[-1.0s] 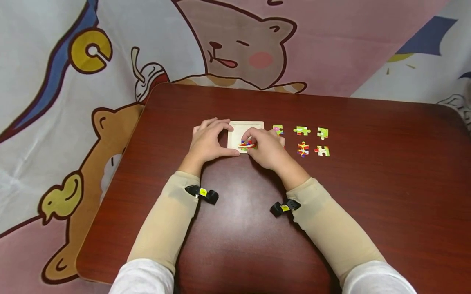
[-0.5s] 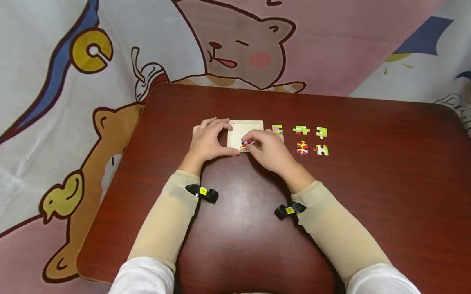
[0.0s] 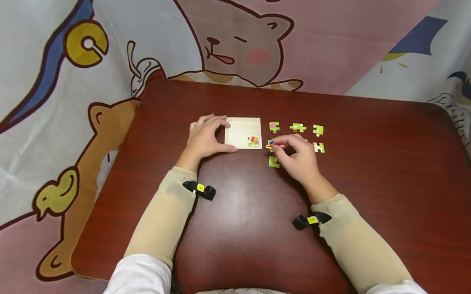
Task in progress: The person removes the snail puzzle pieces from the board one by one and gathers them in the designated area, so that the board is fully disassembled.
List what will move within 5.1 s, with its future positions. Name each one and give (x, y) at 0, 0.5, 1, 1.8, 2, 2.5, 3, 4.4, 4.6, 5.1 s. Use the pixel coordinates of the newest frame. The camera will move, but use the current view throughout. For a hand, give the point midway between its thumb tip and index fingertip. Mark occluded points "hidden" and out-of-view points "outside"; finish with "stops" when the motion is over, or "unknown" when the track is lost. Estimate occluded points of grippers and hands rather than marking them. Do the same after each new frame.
rainbow-striped snail shell puzzle piece: (274, 146) (288, 153) (292, 159) (297, 162) (297, 161) (300, 164) stops
right hand: (279, 144) (297, 149) (301, 154) (305, 159) (306, 159) (304, 143) (260, 138) (254, 140) stops

